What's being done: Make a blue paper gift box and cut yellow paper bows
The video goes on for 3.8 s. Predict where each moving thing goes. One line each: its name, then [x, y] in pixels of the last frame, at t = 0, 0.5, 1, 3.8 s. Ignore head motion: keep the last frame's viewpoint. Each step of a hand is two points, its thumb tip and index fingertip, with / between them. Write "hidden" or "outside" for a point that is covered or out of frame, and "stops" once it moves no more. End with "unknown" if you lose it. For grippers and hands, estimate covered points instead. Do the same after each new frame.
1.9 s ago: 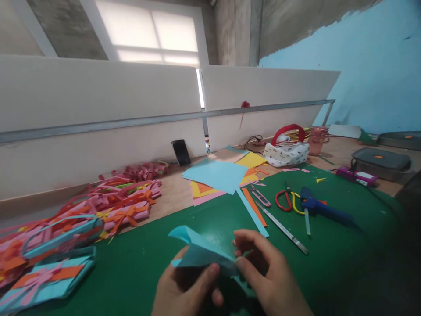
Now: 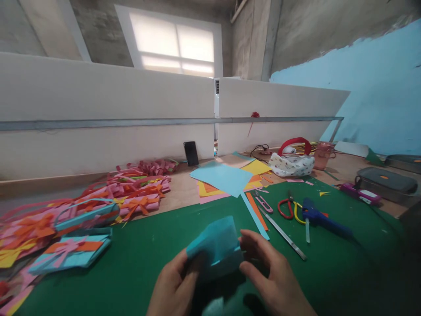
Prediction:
folded blue paper box: [217, 250] [216, 260] [216, 258] [207, 234]
left hand: [205, 250]/[212, 251] [204, 251]/[208, 240] [210, 282]/[211, 241] [217, 269]/[207, 241]
right hand: [243, 261]/[241, 234] [237, 253]/[230, 236] [235, 263]/[232, 230] [244, 260]/[244, 268]

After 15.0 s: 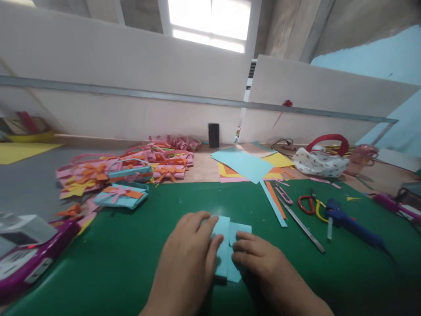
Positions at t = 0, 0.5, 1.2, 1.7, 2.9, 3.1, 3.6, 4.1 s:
folded blue paper box: [228, 248] [230, 258] [228, 222] [230, 234] [240, 239] [236, 236] [228, 213] [223, 210]
left hand: [219, 237]/[219, 220] [225, 230]/[224, 226] [227, 201]/[220, 210] [228, 208]/[222, 215] [231, 211]/[225, 223] [228, 211]/[223, 219] [224, 198]/[220, 204] [226, 200]/[222, 198]
right hand: [244, 256]/[229, 262] [252, 231]/[248, 220] [228, 197]/[218, 197] [233, 211]/[223, 213] [230, 210]/[231, 212] [228, 207]/[228, 211] [230, 187]/[224, 182] [228, 192]/[227, 193]

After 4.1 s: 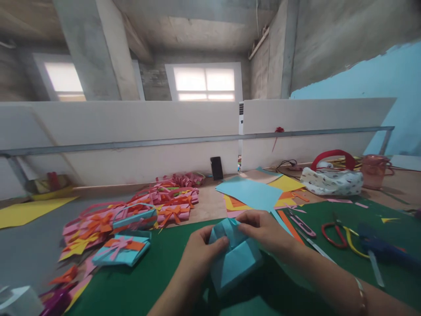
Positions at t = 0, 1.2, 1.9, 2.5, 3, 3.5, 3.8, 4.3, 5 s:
folded blue paper box: [234, 255] [232, 276] [240, 275] [241, 283] [237, 274] [237, 279] [239, 283] [235, 263] [234, 261]
left hand: [235, 240]/[231, 237] [229, 243]/[220, 246] [226, 248]/[232, 227] [225, 246]/[236, 239] [226, 240]/[234, 227] [232, 237]/[235, 233] [234, 245]/[238, 239] [227, 224]/[228, 223] [226, 223]/[226, 242]
right hand: [237, 230]/[236, 231] [244, 249]/[238, 243] [244, 239]/[242, 241] [232, 242]/[232, 242] [239, 233]/[234, 235] [237, 236]/[239, 243] [238, 245]/[240, 249] [240, 235]/[245, 239] [240, 238]/[237, 237]

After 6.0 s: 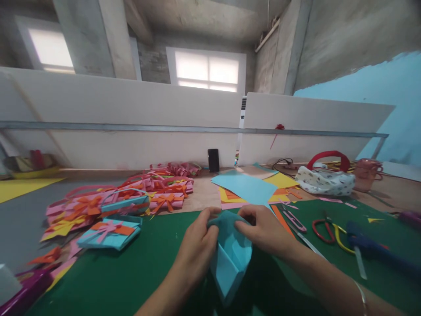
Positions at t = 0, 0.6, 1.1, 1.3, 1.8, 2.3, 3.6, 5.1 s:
folded blue paper box: [230, 255] [236, 264] [237, 259] [233, 257] [235, 260] [232, 232] [239, 252] [225, 257]
left hand: [214, 229]/[222, 212] [233, 228]/[233, 224] [229, 228]/[230, 229] [226, 225]/[227, 228] [233, 229]/[232, 231] [222, 213]/[221, 214] [233, 228]/[230, 228] [215, 223]/[214, 225]
right hand: [239, 225]/[241, 228] [243, 224]/[235, 227] [242, 221]/[236, 227] [243, 227]/[232, 230] [233, 233]/[230, 224] [232, 222]/[231, 198] [234, 218]/[234, 221] [343, 235]/[364, 266]

